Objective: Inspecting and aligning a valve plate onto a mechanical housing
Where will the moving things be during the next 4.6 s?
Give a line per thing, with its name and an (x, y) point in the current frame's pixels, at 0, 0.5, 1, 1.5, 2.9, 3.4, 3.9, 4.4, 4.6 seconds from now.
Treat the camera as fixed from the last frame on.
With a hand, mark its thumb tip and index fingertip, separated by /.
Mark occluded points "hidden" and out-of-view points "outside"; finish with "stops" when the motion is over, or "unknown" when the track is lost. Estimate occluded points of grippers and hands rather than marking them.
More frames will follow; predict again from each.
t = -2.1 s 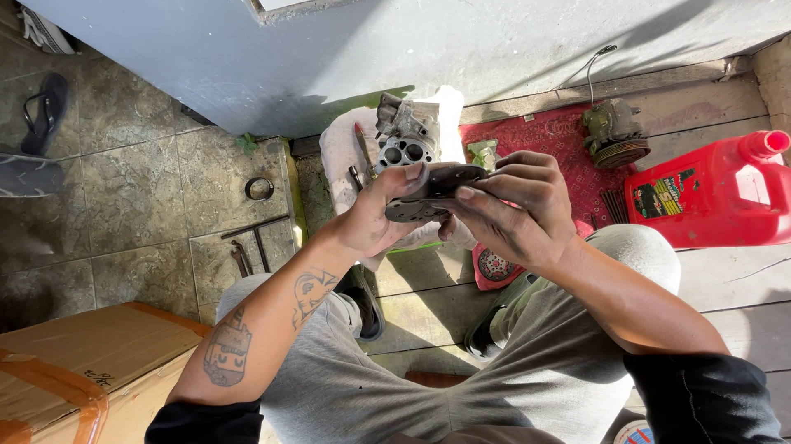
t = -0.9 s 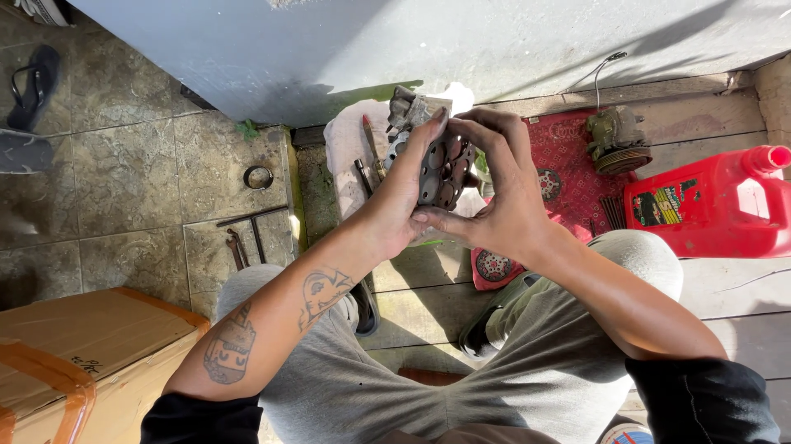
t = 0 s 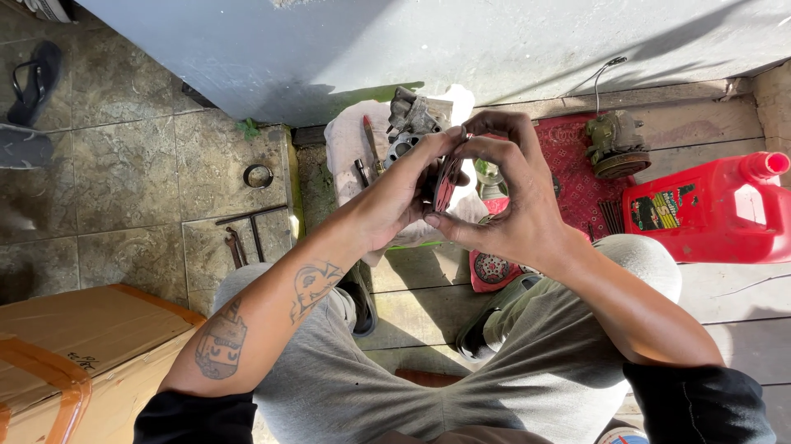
round dark metal valve plate: (445, 178) (438, 178) (432, 180) (430, 181) (465, 163) (455, 171) (458, 185) (461, 185) (472, 194)
left hand: (441, 137)/(477, 129) (440, 123)/(460, 171) (430, 121)/(461, 171) (434, 117)/(466, 167) (449, 140)/(442, 166) (440, 129)/(435, 159) (445, 138)/(439, 177) (446, 140)/(439, 179) (450, 152)/(445, 182)
right hand: (436, 217)/(459, 143) (422, 223)/(437, 145) (463, 181)/(468, 134) (468, 157)/(469, 147) (509, 121)/(493, 152) (452, 170)/(462, 175) (477, 163)/(472, 188) (449, 183)/(466, 195) (448, 187)/(468, 202)

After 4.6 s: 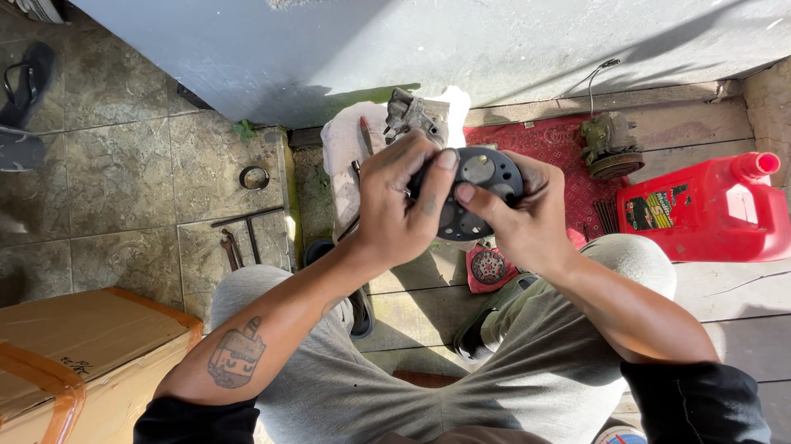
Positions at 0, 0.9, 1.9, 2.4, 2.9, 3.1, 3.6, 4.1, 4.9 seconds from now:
round dark metal valve plate: (471, 192) (482, 226) (451, 175) (464, 167) (461, 180) (470, 186) (475, 196) stops
left hand: (449, 150)/(444, 180) (457, 229)/(444, 227) (414, 122)/(411, 182) (426, 130)/(422, 177) (438, 139)/(425, 178) (454, 148)/(436, 183) (459, 158)/(443, 190) (471, 192)/(447, 194) (471, 163)/(456, 197)
right hand: (447, 185)/(467, 200) (523, 223)/(482, 222) (458, 185)/(470, 142) (516, 135)/(486, 137) (503, 130)/(478, 161) (507, 139)/(490, 174) (521, 157)/(508, 204) (513, 167)/(510, 209) (533, 154)/(504, 196)

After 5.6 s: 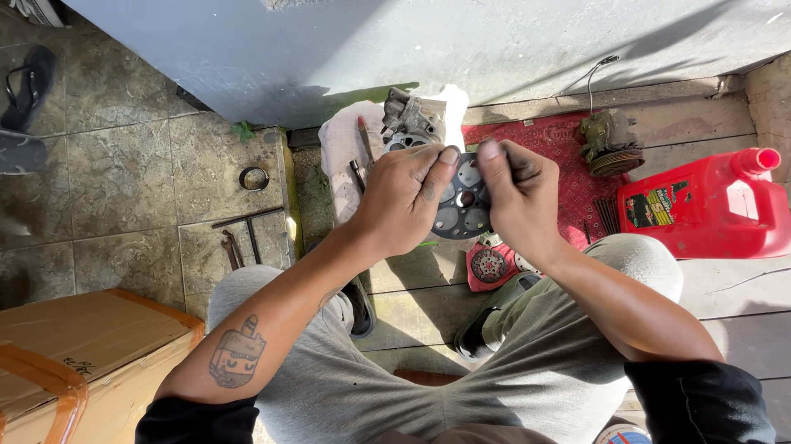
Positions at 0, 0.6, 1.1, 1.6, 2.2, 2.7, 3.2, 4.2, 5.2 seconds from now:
round dark metal valve plate: (466, 196) (465, 158) (444, 171) (421, 169) (413, 180) (422, 169) (419, 164) (412, 172) (441, 172)
left hand: (448, 149)/(440, 191) (445, 167)/(430, 155) (445, 154)/(430, 167) (400, 150)/(402, 164) (383, 174)/(385, 167) (392, 167)/(398, 161) (392, 147)/(399, 149) (392, 163)/(389, 164) (427, 182)/(423, 201)
right hand: (489, 141)/(478, 180) (479, 158)/(473, 150) (488, 143)/(465, 141) (447, 148)/(446, 149) (435, 167)/(432, 158) (438, 149)/(434, 146) (439, 158)/(439, 155) (435, 174)/(436, 170) (412, 215)/(442, 130)

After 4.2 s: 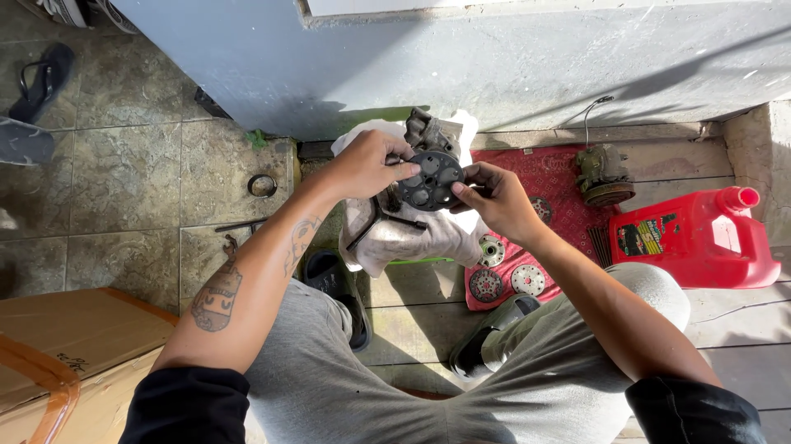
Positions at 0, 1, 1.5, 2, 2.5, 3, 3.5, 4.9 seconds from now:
round dark metal valve plate: (430, 180) (461, 181) (463, 184) (467, 182) (472, 174) (481, 186) (480, 170) (493, 146)
left hand: (412, 170)/(409, 171) (449, 189)/(444, 207) (429, 150)/(440, 145) (442, 179)/(442, 146) (441, 164)/(441, 155) (446, 172)/(447, 145) (453, 158)/(452, 147) (453, 161)/(450, 150)
right hand: (451, 184)/(452, 181) (430, 221)/(463, 142) (467, 180)/(466, 167) (471, 180)/(473, 167) (480, 174)/(479, 165) (478, 195)/(470, 201) (534, 146)/(496, 140) (505, 159)/(493, 160)

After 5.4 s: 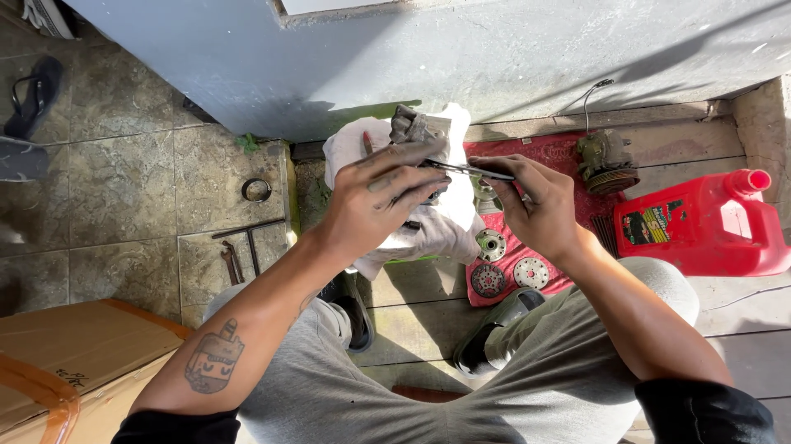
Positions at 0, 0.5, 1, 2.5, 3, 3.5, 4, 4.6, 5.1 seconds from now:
round dark metal valve plate: (468, 170) (475, 175) (471, 163) (453, 188) (465, 188) (454, 192) (463, 173) (465, 174) (456, 202)
left hand: (435, 180)/(436, 179) (431, 187)/(439, 190) (439, 163)/(431, 154) (429, 163)/(443, 164) (432, 170)/(447, 166) (413, 148)/(436, 153) (415, 153)/(429, 142) (421, 163)/(432, 155) (424, 170)/(434, 178)
right hand: (486, 174)/(479, 163) (488, 173)/(481, 163) (479, 182)/(489, 138) (489, 178)/(473, 133) (510, 169)/(489, 153) (489, 180)/(474, 159) (499, 169)/(493, 150) (487, 176)/(493, 158) (476, 174)/(468, 175)

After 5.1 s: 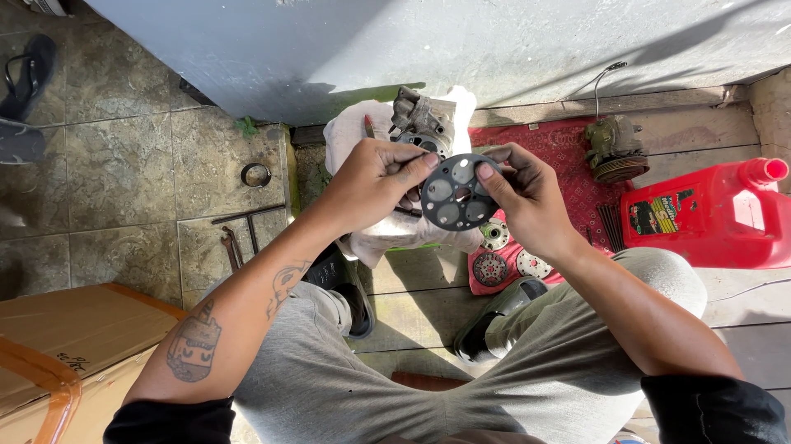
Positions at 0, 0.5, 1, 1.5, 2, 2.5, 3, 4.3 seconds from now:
round dark metal valve plate: (461, 192) (457, 201) (455, 192) (454, 197) (457, 191) (455, 195) (456, 198) (466, 121)
left hand: (428, 159)/(438, 168) (432, 169)/(442, 174) (422, 143)/(433, 140) (441, 166)/(446, 155) (441, 160)/(447, 154) (458, 178)/(452, 174) (460, 169)/(452, 171) (435, 136)/(425, 138)
right hand: (481, 164)/(473, 165) (470, 166)/(461, 170) (479, 163)/(468, 171) (481, 170)/(474, 179) (487, 164)/(479, 174) (482, 170)/(476, 177) (482, 171)/(476, 177) (503, 134)/(491, 117)

